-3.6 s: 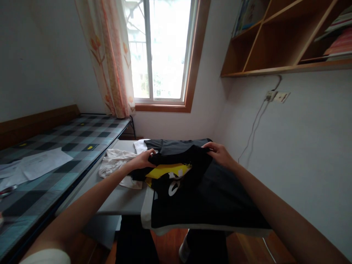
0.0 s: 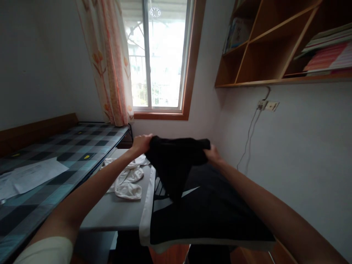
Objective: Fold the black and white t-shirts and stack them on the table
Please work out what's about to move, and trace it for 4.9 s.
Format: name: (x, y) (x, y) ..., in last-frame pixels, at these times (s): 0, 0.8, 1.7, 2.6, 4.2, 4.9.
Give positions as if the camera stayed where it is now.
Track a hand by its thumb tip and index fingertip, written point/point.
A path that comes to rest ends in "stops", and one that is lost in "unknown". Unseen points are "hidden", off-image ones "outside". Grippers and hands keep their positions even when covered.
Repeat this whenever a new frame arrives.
black t-shirt with white LIFE lettering: (176, 161) (199, 192) (189, 189) (185, 178) stops
left hand: (150, 145)/(153, 141) (163, 153)/(165, 142) (166, 160)/(165, 157) (165, 145)/(163, 144) (153, 148)/(151, 146) (151, 148)/(148, 146)
right hand: (197, 145)/(199, 143) (224, 149)/(223, 145) (205, 161)/(204, 160) (200, 151)/(201, 146) (215, 152)/(216, 152) (219, 150)/(220, 151)

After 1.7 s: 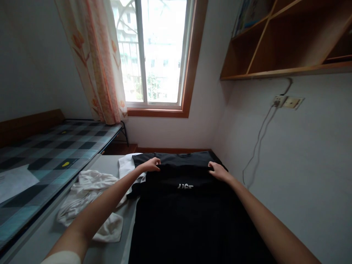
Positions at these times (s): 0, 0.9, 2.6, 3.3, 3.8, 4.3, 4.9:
black t-shirt with white LIFE lettering: (190, 213) (185, 195) (188, 195) (188, 196) (187, 196) (185, 193) (183, 194)
left hand: (160, 171)/(159, 168) (159, 151)/(157, 149) (144, 155)/(143, 151) (142, 156)/(139, 151) (149, 153)/(148, 153) (152, 152)/(152, 153) (148, 151)/(147, 151)
right hand: (210, 172)/(209, 170) (203, 157)/(203, 151) (223, 161)/(223, 160) (226, 158)/(227, 159) (207, 154)/(207, 153) (198, 152)/(200, 153) (196, 152)/(195, 151)

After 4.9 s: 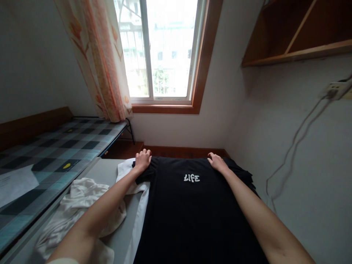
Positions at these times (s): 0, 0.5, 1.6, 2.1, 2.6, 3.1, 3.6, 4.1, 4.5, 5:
black t-shirt with white LIFE lettering: (193, 209) (199, 224) hidden hidden hidden hidden hidden hidden hidden hidden
crumpled white t-shirt: (80, 211) (80, 211) (80, 211) (80, 211) (80, 211) (80, 211) (88, 216) (139, 237) (190, 259) (183, 252)
left hand: (152, 156)/(151, 155) (148, 182)/(152, 173) (145, 220)/(143, 220) (147, 257)/(134, 259) outside/(140, 257) outside (71, 243)/(67, 225) unknown
right hand: (209, 158)/(209, 156) (242, 181)/(242, 176) (257, 223)/(262, 231) (275, 259)/outside outside outside outside outside outside outside

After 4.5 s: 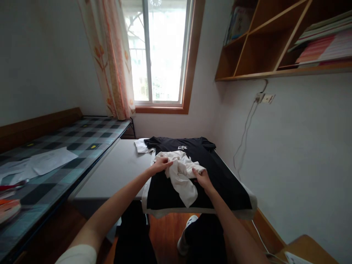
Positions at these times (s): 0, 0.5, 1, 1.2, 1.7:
left hand: (174, 162)/(168, 165) (151, 162)/(150, 168) (150, 166)/(148, 171) (147, 166)/(145, 162) (165, 164)/(169, 160)
right hand: (192, 167)/(192, 168) (207, 167)/(207, 169) (206, 172)/(206, 170) (205, 173)/(207, 170) (218, 171)/(218, 167)

